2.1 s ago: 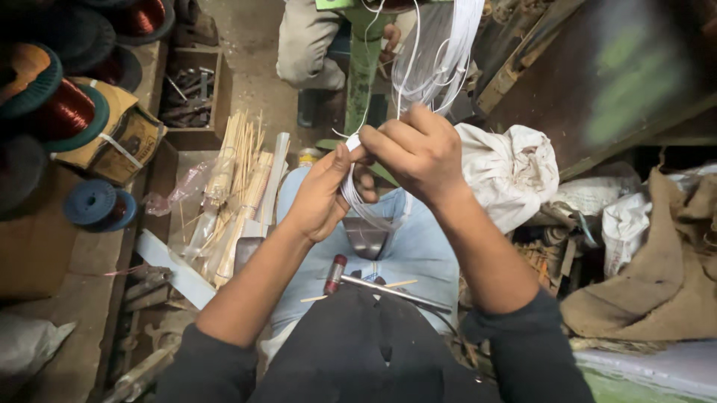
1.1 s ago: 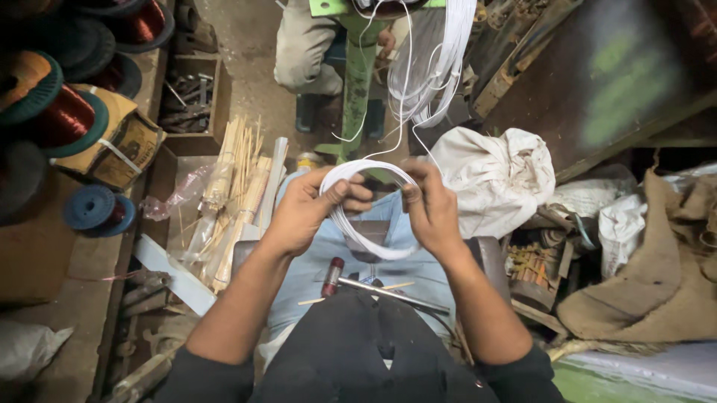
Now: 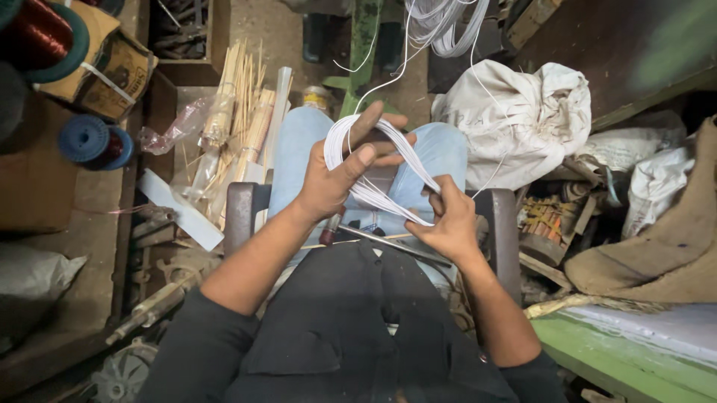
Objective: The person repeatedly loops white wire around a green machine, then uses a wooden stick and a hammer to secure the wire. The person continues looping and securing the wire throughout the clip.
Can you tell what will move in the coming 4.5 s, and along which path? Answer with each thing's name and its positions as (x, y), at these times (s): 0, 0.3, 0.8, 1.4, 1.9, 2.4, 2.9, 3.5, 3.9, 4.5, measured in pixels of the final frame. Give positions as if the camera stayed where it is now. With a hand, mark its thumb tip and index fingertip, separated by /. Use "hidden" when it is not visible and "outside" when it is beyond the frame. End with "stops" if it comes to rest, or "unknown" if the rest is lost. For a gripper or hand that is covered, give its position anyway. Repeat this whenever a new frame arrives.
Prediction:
coil of white wire: (381, 169) (395, 169) (399, 148) (401, 140) (414, 143) (399, 132) (398, 141) stops
left hand: (368, 148)/(382, 98) (352, 144)/(369, 147) (363, 123)/(406, 123) (393, 119)/(422, 126) (399, 109)/(411, 135) (373, 107)/(409, 120) (386, 127)/(414, 143) (392, 125)/(414, 143) stops
right hand: (405, 220)/(424, 185) (411, 213)/(442, 163) (436, 166)/(429, 150) (432, 134)/(420, 129) (440, 128)/(429, 130) (430, 138)/(422, 139) (420, 143)/(417, 147) (416, 147)/(414, 149) stops

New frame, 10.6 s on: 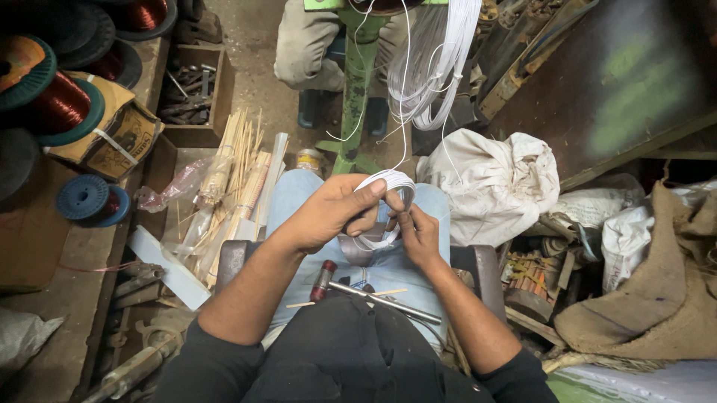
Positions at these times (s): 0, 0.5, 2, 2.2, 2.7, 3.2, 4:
coil of white wire: (384, 208) (384, 208) (370, 149) (379, 101) (392, 90) (406, 85) (414, 91)
left hand: (379, 185)/(395, 209) (382, 189)/(400, 208) (352, 115)/(390, 86) (369, 53)/(400, 21) (386, 32)/(421, 15) outside (405, 4)/outside
right hand: (400, 211)/(391, 211) (401, 212)/(392, 212) (420, 127)/(428, 68) (399, 134)/(428, 74) (368, 162)/(440, 64) (385, 120)/(439, 57) (434, 86)/(442, 44)

